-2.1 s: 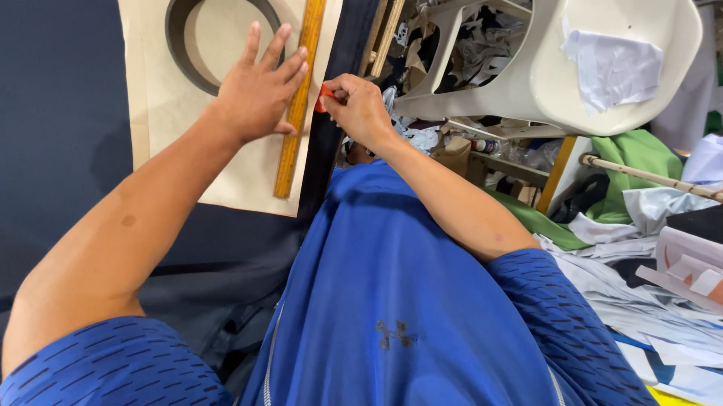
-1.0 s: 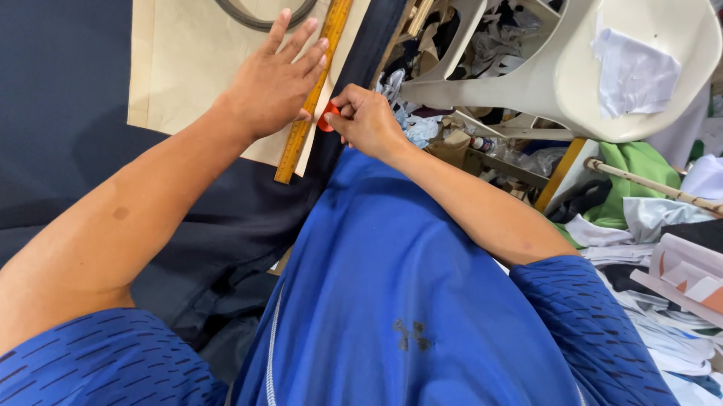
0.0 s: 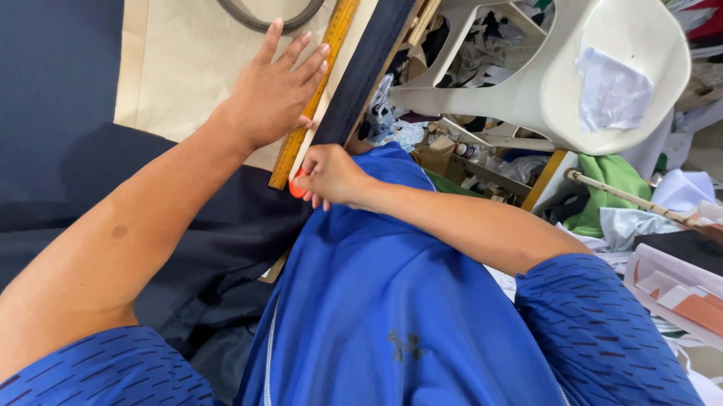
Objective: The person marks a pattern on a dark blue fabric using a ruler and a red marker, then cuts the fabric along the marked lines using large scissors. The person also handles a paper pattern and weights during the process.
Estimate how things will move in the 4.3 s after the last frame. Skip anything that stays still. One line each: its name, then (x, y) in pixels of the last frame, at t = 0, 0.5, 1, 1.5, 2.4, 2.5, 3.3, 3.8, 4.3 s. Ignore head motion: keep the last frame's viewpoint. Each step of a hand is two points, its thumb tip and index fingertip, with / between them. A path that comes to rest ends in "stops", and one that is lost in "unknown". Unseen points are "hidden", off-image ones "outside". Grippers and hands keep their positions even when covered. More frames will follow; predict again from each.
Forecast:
yellow wooden ruler: (316, 86) (318, 85) (319, 71) outside outside outside outside outside outside
red marking chalk: (298, 184) (339, 149) (473, 28) outside outside outside outside outside hidden
beige paper trouser pattern: (209, 54) (209, 54) (209, 54) (209, 54) outside outside outside outside outside
left hand: (316, 125)/(328, 63) (318, 122)/(323, 75) (311, 130)/(294, 107) outside outside outside outside outside outside
right hand: (293, 182)/(303, 182) (345, 150)/(340, 140) (476, 27)/(473, 29) outside outside outside outside outside outside

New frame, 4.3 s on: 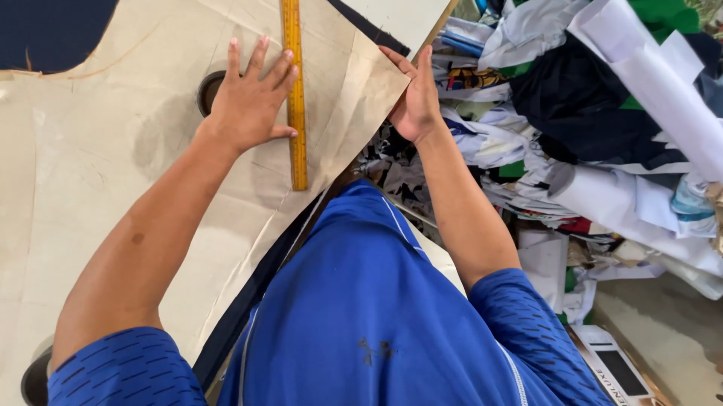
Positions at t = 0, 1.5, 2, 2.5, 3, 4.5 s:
yellow wooden ruler: (295, 88) (295, 88) (295, 88) (295, 88) (295, 88) (245, 217)
red marking chalk: hidden hidden hidden hidden (331, 200) (342, 172)
beige paper trouser pattern: (136, 175) (136, 175) (136, 175) (136, 175) (136, 175) (178, 246)
left hand: (298, 138)/(297, 69) (300, 136)/(297, 69) (301, 137)/(298, 72) (302, 135)/(300, 68) (307, 134)/(306, 63) (289, 241)/(288, 242)
right hand: (427, 50)/(379, 54) (408, 156)/(397, 157) (379, 156)/(376, 157) (330, 150)/(333, 150) (333, 189)/(333, 196) (334, 182)/(342, 176)

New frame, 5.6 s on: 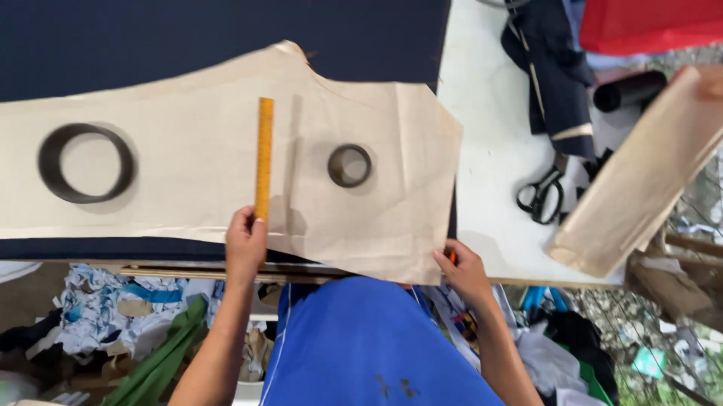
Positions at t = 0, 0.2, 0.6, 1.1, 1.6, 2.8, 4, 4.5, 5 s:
yellow wooden ruler: (262, 175) (272, 162) (336, 81) (363, 18) stops
red marking chalk: (453, 257) (448, 257) (442, 273) (441, 283) (438, 197) hidden (457, 254) (373, 233) (314, 248)
beige paper trouser pattern: (220, 169) (217, 166) (219, 159) (252, 166) (226, 161) (226, 161) (226, 161) (220, 144) (156, 158)
large metal ring weight: (86, 162) (86, 162) (86, 162) (86, 162) (86, 162) (90, 47) hidden hidden hidden
small metal ring weight: (349, 166) (349, 166) (349, 166) (349, 166) (349, 166) (334, 23) outside stops
left hand: (258, 219)/(256, 206) (269, 199)/(267, 182) (317, 109)/(329, 98) (305, 16)/outside (111, 184)/(105, 172) (59, 68)/(49, 65) unknown
right hand: (434, 252)/(435, 244) (434, 250)/(435, 244) (427, 261)/(429, 258) (428, 268)/(433, 263) (427, 188)/(428, 176) (351, 20)/(363, 33) (446, 235)/(454, 239) (353, 228)/(360, 220) (291, 257)/(289, 235)

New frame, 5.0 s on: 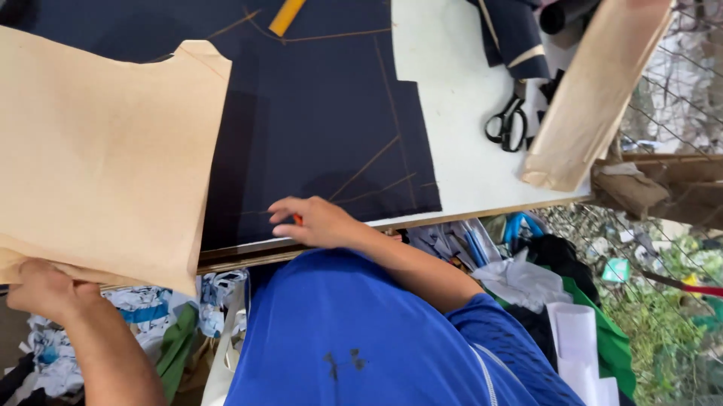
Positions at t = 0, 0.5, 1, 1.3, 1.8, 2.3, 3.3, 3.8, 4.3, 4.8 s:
red marking chalk: (297, 219) (275, 189) (250, 156) (275, 144) (250, 113) (223, 81) (255, 130) outside outside outside
beige paper trouser pattern: (102, 164) (100, 178) (114, 167) (127, 138) (97, 139) (111, 25) outside outside stops
left hand: (32, 255)/(26, 250) outside (166, 189)/(158, 156) (50, 164)/(44, 145) outside (6, 50)/outside outside (41, 36)/(35, 15) (36, 131)/(56, 121) (258, 154)/(268, 150)
right hand: (274, 231)/(267, 211) (189, 173)/(211, 166) (171, 160)/(171, 152) (207, 143)/(209, 136) (113, 137)/(131, 137) (128, 48)/(128, 37) (214, 107)/(222, 98) outside (324, 198)/(325, 192) (485, 136)/(493, 127)

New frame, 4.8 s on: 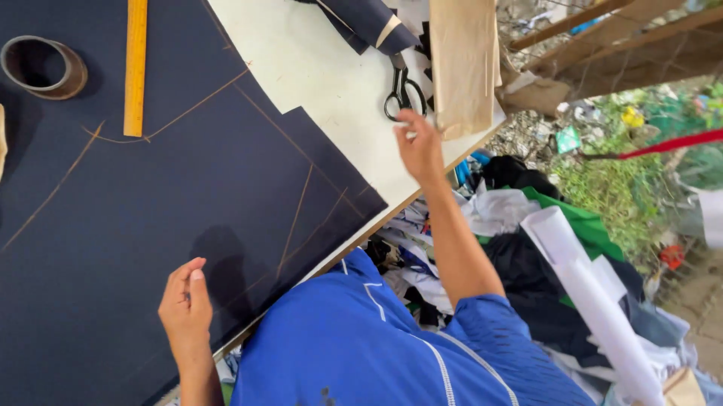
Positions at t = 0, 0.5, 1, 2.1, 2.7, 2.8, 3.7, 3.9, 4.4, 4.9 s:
large black-handled scissors: (401, 77) (408, 81) (430, 178) (411, 264) (396, 250) (397, 252) (396, 251) (398, 252) (398, 253) (386, 239)
left hand: (193, 276)/(201, 263) (260, 252)/(259, 240) (263, 237)/(262, 226) (292, 203)/(290, 196) stops
right hand: (394, 131)/(398, 116) (405, 114)/(418, 81) (427, 190)/(422, 192) (427, 291)/(414, 279) (408, 282)/(404, 267) (410, 283)/(406, 270) (409, 283)/(406, 273) (408, 282)/(405, 272) (408, 280)/(407, 273) (391, 266)/(391, 258)

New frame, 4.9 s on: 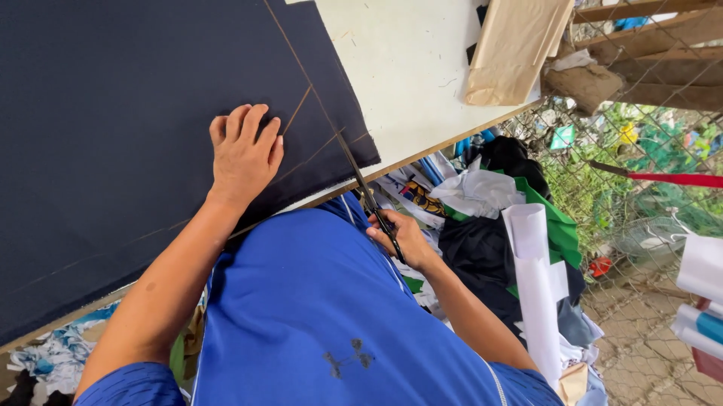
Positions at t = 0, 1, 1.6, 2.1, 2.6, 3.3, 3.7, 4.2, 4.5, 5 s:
large black-handled scissors: (372, 201) (351, 159) (338, 130) (322, 101) (309, 71) (285, 31) (297, 32) outside outside outside
left hand: (277, 134)/(276, 123) (276, 134)/(275, 122) (275, 134)/(274, 122) (273, 133)/(273, 122) (271, 134)/(272, 121) (271, 135)/(271, 122) outside outside outside (278, 8)/outside
right hand: (369, 231)/(371, 222) (347, 190)/(352, 187) (337, 168)/(342, 169) (322, 141)/(328, 144) (310, 111)/(318, 117) (291, 73)/(301, 84) (314, 67)/(315, 89) (427, 18)/(432, 16) outside outside

